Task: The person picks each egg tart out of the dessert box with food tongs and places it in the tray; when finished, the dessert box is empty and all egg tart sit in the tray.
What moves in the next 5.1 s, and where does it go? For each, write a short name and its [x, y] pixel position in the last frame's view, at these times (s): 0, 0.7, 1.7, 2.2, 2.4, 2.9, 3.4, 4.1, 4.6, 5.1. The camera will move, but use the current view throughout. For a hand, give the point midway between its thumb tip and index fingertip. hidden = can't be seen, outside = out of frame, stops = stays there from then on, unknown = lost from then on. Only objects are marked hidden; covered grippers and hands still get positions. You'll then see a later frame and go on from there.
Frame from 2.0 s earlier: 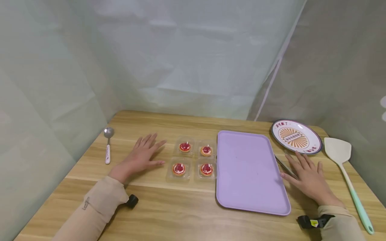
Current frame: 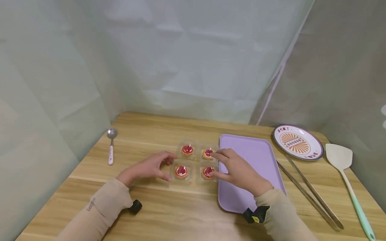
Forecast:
clear plastic dessert box lid: [181, 171] [181, 171] [181, 171] [182, 171] [182, 171] [181, 167] [186, 175] [184, 188] [175, 199] [168, 203]
left hand: [168, 169] [168, 172] [168, 173] [169, 171] [169, 170] [172, 166] [181, 176] [174, 189] [164, 199] [155, 205]
right hand: [204, 165] [177, 169] [172, 170] [172, 168] [172, 167] [174, 166] [182, 170] [184, 187] [173, 201] [167, 204]

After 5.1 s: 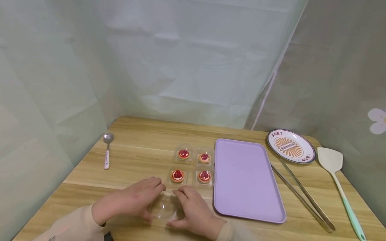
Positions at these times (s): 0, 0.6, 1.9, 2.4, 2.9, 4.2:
left hand: [151, 208] [152, 204] [188, 173] [191, 174] [190, 176] [190, 178]
right hand: [163, 208] [164, 206] [201, 173] [194, 174] [194, 177] [193, 173]

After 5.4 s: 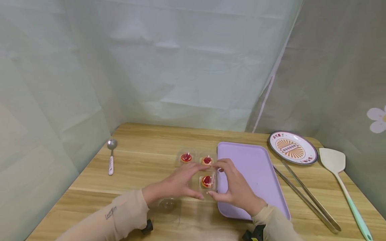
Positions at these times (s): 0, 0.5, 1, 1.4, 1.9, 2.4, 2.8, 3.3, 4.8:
clear plastic dessert box lid: [208, 181] [209, 184] [209, 189] [206, 195] [205, 204] stops
left hand: [200, 183] [203, 186] [201, 189] [196, 196] [196, 204] [195, 206] [195, 206] [196, 206] [178, 157]
right hand: [204, 179] [209, 181] [212, 187] [209, 195] [207, 204] [207, 207] [206, 207] [207, 205] [201, 167]

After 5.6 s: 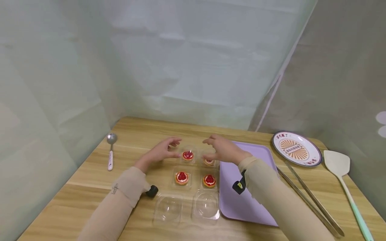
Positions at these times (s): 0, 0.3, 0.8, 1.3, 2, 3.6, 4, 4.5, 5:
clear plastic dessert box lid: [188, 155] [188, 155] [187, 154] [187, 154] [188, 152] [194, 139] [194, 140] [193, 141] [190, 140]
right hand: [196, 150] [191, 149] [181, 150] [177, 154] [176, 148] [188, 135] [188, 136] [191, 139] [189, 139]

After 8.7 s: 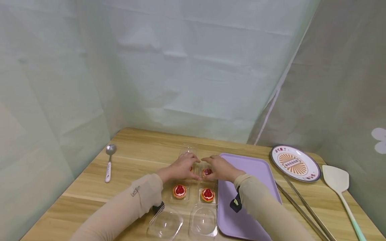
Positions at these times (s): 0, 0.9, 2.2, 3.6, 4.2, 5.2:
clear plastic dessert box lid: [207, 171] [207, 170] [209, 160] [215, 155] [212, 156] [209, 155]
right hand: [195, 170] [196, 169] [201, 159] [211, 150] [208, 152] [208, 155]

